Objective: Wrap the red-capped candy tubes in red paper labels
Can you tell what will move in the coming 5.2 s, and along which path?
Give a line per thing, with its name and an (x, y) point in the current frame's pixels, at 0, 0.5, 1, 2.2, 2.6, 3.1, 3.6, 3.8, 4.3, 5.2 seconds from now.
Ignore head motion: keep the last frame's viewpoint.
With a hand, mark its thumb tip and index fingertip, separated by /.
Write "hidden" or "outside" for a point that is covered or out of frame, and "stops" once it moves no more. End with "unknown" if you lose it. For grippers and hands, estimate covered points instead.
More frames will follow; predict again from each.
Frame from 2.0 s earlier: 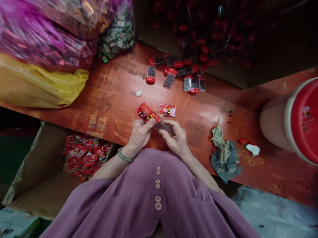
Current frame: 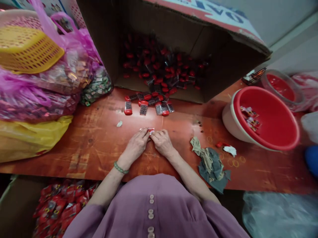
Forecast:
red-capped candy tube: hidden hidden hidden (165, 133) (160, 133) (163, 138) (162, 143) (162, 143) (157, 145) (157, 147)
red printed label sleeve: (148, 132) (149, 133) (148, 132) (149, 133) (148, 134) (148, 140) (148, 147) (149, 146) (148, 151) (146, 152)
left hand: (147, 138)/(151, 132) (151, 136)/(150, 138) (145, 135)/(148, 138) (151, 140)/(148, 141) (148, 138)/(148, 139) (149, 143)/(149, 144) (150, 148)/(147, 148) (150, 149)/(148, 149) (152, 153)/(150, 153) (152, 154)/(151, 153)
right hand: (152, 138)/(148, 136) (155, 106)/(155, 97) (148, 113)/(149, 112) (163, 134)/(165, 131) (159, 134)/(160, 130) (165, 140)/(166, 135) (164, 145)/(163, 143) (165, 145)/(162, 142) (157, 147)/(155, 146) (156, 147)/(156, 145)

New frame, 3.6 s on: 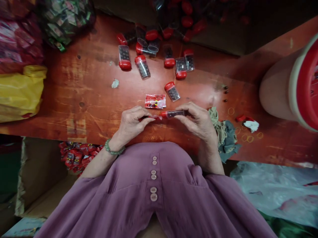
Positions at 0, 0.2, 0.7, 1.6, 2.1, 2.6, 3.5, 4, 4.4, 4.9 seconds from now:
red-capped candy tube: (172, 114) (173, 114) (166, 117) (165, 118) (162, 122) (162, 116) (159, 116) (158, 114) (160, 111) (156, 112)
red printed label sleeve: (154, 118) (155, 116) (153, 121) (150, 122) (148, 120) (147, 114) (146, 110) (149, 106) (153, 101) (141, 104)
left hand: (155, 118)/(152, 119) (156, 120)/(152, 119) (158, 124)/(155, 124) (158, 126)/(157, 124) (159, 122)/(157, 118) (149, 119)/(150, 118) (152, 113)/(152, 119) (142, 114)/(146, 114) unknown
right hand: (175, 116)/(174, 113) (176, 117)/(173, 113) (166, 120)/(163, 118) (164, 119)/(164, 116) (159, 127)/(156, 120) (157, 121)/(153, 113) (156, 117)/(152, 108) (160, 115)/(156, 108) (163, 110)/(161, 104) (152, 114)/(150, 105)

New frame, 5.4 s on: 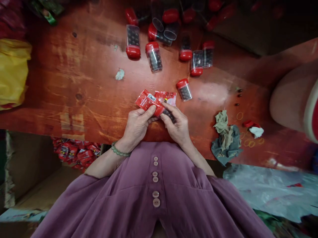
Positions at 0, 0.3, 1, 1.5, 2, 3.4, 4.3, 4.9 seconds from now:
red-capped candy tube: (165, 113) (167, 111) (165, 113) (161, 116) (161, 120) (151, 118) hidden hidden
red printed label sleeve: (150, 103) (151, 103) (148, 105) (141, 108) (142, 113) (142, 111) hidden hidden
crumpled beige and grey rag: (226, 138) (226, 138) (226, 138) (226, 138) (226, 138) (226, 138) (226, 138) (230, 144)
left hand: (158, 105)/(158, 109) (160, 105)/(161, 111) (158, 105)/(158, 107) (156, 107)/(150, 108) (159, 120)/(160, 114) (151, 121)/(153, 117) unknown
right hand: (161, 115)/(159, 104) (164, 111)/(161, 101) (160, 115)/(159, 105) (154, 122)/(153, 109) (157, 126)/(157, 120) (150, 128)/(152, 128) (174, 134)/(174, 127) (218, 122)/(216, 124)

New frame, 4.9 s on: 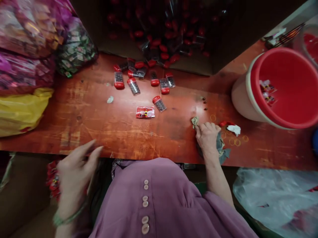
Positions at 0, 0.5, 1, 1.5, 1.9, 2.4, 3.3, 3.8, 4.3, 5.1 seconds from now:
red-capped candy tube: (159, 104) (159, 104) (159, 104) (161, 103) (158, 111) (162, 113) (153, 125) (151, 126) (151, 125) (148, 123)
red printed label sleeve: (145, 112) (145, 112) (142, 111) (147, 111) (146, 111) (143, 116) (144, 127) (141, 127) (136, 127) (136, 122)
crumpled beige and grey rag: (214, 144) (212, 152) (212, 144) stops
left hand: (116, 143)/(117, 135) (196, 129)/(197, 127) (160, 120)/(160, 113) (146, 115)/(148, 115) (144, 114)/(145, 115) (143, 116)/(141, 118) (148, 127)/(148, 127) (147, 127)/(148, 127) (140, 128)/(142, 127) (142, 121)/(144, 122)
right hand: (196, 126)/(196, 128) (200, 130)/(198, 131) (177, 114)/(178, 115) (157, 106)/(162, 100) (155, 113)/(154, 107) (157, 115)/(157, 108) (153, 129)/(146, 124) (149, 131)/(143, 125) (146, 128)/(143, 123) (144, 122)/(143, 118)

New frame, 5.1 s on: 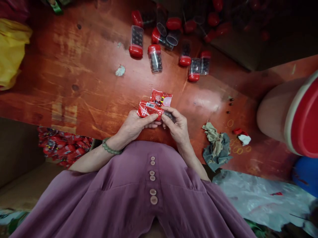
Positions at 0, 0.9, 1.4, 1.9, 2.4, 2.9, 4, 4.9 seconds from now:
red-capped candy tube: (165, 116) (158, 108) (156, 106) (154, 105) (150, 107) (145, 104) (141, 106) hidden
red printed label sleeve: (150, 110) (143, 96) (142, 92) (139, 92) (134, 93) (131, 91) (135, 102) hidden
left hand: (161, 115)/(160, 113) (151, 104)/(151, 110) (149, 99)/(150, 102) (150, 99)/(148, 100) (149, 99)/(145, 102) (140, 98)/(144, 101) (143, 109)/(146, 113) (82, 166)/(87, 130)
right hand: (162, 115)/(159, 108) (157, 113)/(154, 98) unknown

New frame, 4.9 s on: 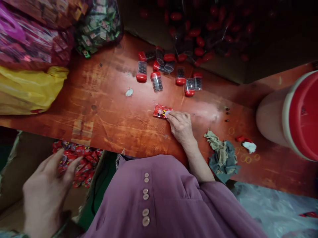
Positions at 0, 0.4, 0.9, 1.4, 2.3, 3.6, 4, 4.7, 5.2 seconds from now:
red-capped candy tube: (157, 82) (157, 82) (157, 82) (163, 86) (170, 129) (156, 120) (151, 119) (148, 121) (125, 143)
red printed label sleeve: (163, 112) (158, 109) (151, 113) (152, 114) (153, 121) (141, 111) (134, 110) (140, 116) (118, 140)
left hand: (102, 169)/(105, 140) (155, 117)/(163, 110) (153, 120)/(156, 119) (150, 116)/(153, 119) (152, 125)/(155, 124) (147, 119)/(151, 117) (144, 114)/(144, 114) (143, 123)/(147, 122) (124, 143)/(125, 144)
right hand: (170, 118)/(165, 115) (164, 118)/(157, 116) (160, 86)/(163, 83) (157, 87)/(159, 78) (170, 127)/(160, 117) (152, 124)/(150, 112) (153, 125)/(151, 117) (148, 126)/(149, 117) (132, 152)/(133, 139)

